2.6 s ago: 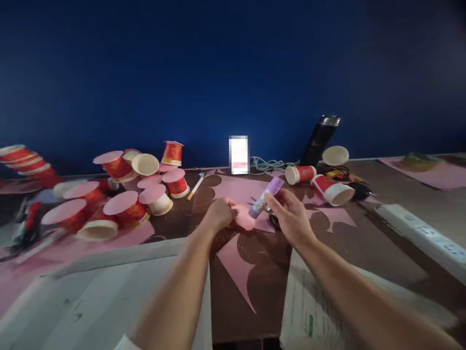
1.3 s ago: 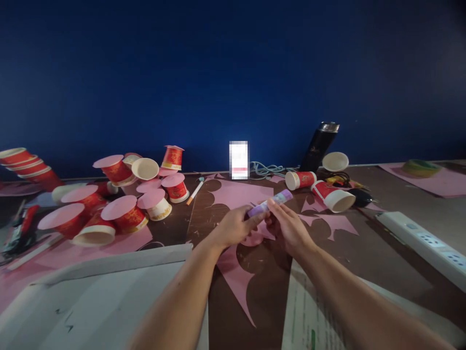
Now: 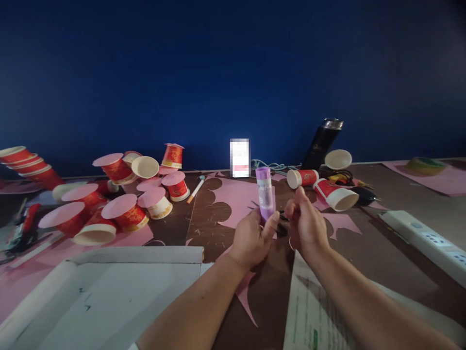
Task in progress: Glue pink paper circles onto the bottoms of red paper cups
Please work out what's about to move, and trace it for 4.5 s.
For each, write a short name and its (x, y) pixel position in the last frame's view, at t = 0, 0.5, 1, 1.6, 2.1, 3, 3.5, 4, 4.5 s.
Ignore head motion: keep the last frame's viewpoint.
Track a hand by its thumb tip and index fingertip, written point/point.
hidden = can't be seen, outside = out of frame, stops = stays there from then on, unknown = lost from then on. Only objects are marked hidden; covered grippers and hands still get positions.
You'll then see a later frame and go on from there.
purple glue stick: (265, 190) (269, 190) (263, 188) (259, 186) (273, 195) (276, 195) (278, 195) (266, 216) (270, 213)
purple glue stick cap: (268, 213) (268, 215) (262, 211) (260, 209) (266, 222) (227, 195) (203, 208) stops
left hand: (277, 215)/(272, 222) (279, 216)/(272, 220) (274, 212)/(268, 218) (273, 211)/(267, 217) (277, 220)/(268, 219) (235, 199)/(226, 204) (243, 229)/(243, 221) (245, 238)/(250, 233) (248, 236)/(251, 232)
right hand: (299, 192)/(287, 213) (281, 200)/(273, 193) (267, 223)/(277, 184) (257, 241)/(283, 184) (266, 208)/(258, 205) unknown

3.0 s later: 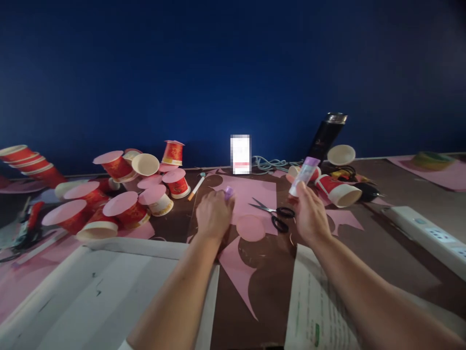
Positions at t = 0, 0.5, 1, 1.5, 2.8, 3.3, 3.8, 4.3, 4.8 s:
purple glue stick: (278, 192) (280, 193) (268, 213) (271, 211) (274, 199) (268, 204) (265, 206) (260, 210) (257, 219)
purple glue stick cap: (228, 193) (205, 205) stops
left hand: (236, 196)/(227, 201) (245, 226)/(244, 218) (246, 235)/(252, 230) (250, 233)/(252, 229) (257, 247)/(249, 234) (249, 225)/(250, 230) (257, 228)/(252, 229) (251, 220)/(250, 223) (248, 223)/(251, 228)

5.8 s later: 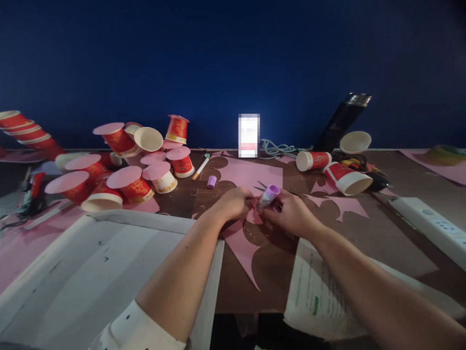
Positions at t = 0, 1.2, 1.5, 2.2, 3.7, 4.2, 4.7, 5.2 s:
purple glue stick: (268, 197) (264, 204) (270, 199) (285, 188) (300, 182) (297, 184) stops
purple glue stick cap: (212, 182) (212, 182) (212, 182) (212, 182) (265, 185) (266, 186) stops
pink paper circle: (254, 214) (253, 215) (254, 215) (255, 214) (264, 208) stops
left hand: (254, 202)/(253, 209) (254, 203)/(252, 210) (253, 203)/(251, 212) (258, 201)/(256, 209) (261, 191)/(264, 186) (262, 193)/(265, 186) (264, 194)/(266, 185) (269, 195)/(269, 188)
right hand: (262, 208)/(265, 204) (261, 216)/(263, 211) (263, 207)/(265, 204) (274, 197)/(270, 197) (274, 189)/(274, 179) (272, 190)/(272, 181) (271, 190)/(272, 181) (270, 190)/(269, 186)

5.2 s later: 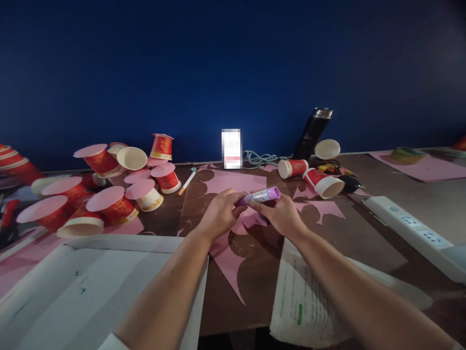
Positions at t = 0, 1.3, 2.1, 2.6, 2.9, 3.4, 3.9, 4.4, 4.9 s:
purple glue stick: (263, 195) (279, 188) (266, 183) (259, 169) stops
purple glue stick cap: (241, 200) (273, 185) (256, 183) (248, 170) stops
pink paper circle: (246, 219) (240, 221) (247, 200) (250, 182) (248, 186) (248, 189) stops
left hand: (249, 206)/(249, 198) (234, 206)/(235, 203) (227, 185)/(226, 184) (235, 182)/(238, 188) (240, 189)/(238, 194) (242, 192)/(239, 199) (244, 195)/(237, 205) stops
right hand: (248, 201)/(249, 196) (283, 181)/(275, 187) (257, 195)/(260, 184) (263, 189)/(265, 178) (260, 191)/(258, 187) (255, 193)/(259, 203) (254, 195)/(256, 201) (253, 195)/(257, 201) (253, 196)/(257, 205)

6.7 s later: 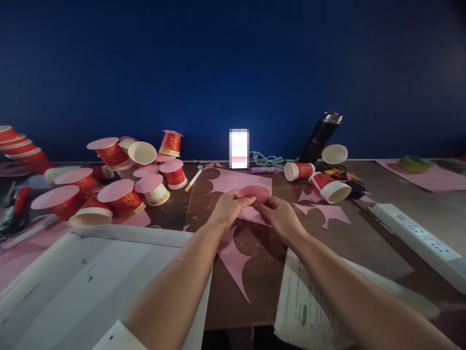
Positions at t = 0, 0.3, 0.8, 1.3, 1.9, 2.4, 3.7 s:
pink paper circle: (253, 193) (252, 196) (251, 193) (252, 192) (253, 202) (250, 203) (212, 193)
left hand: (257, 197)/(255, 197) (257, 195)/(253, 196) (257, 197)/(255, 196) (253, 196)/(252, 196) (234, 190)/(239, 182) (250, 197)/(246, 200) (212, 188)/(196, 175)
right hand: (253, 201)/(255, 206) (251, 202)/(253, 207) (252, 202)/(257, 210) (254, 201)/(254, 200) (261, 202)/(260, 193) (260, 205)/(255, 192) (268, 195)/(268, 190)

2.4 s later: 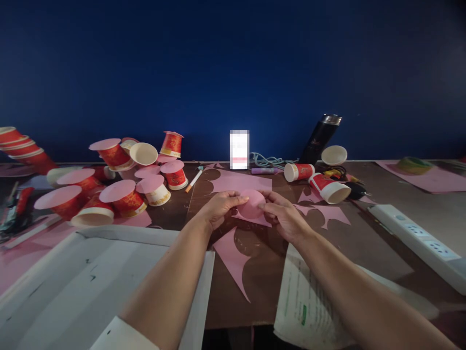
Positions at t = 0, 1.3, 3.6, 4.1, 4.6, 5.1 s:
pink paper circle: (250, 203) (213, 193) (222, 199) stops
red paper cup: (299, 172) (299, 172) (294, 167) (247, 197) (247, 211) (247, 211)
left hand: (251, 198)/(246, 200) (212, 189)/(197, 176) (215, 188)/(217, 176) stops
right hand: (260, 205)/(255, 193) (268, 195)/(268, 191) (285, 159)/(287, 165) (246, 210)/(248, 193) (270, 183)/(263, 175) (269, 175)/(266, 172)

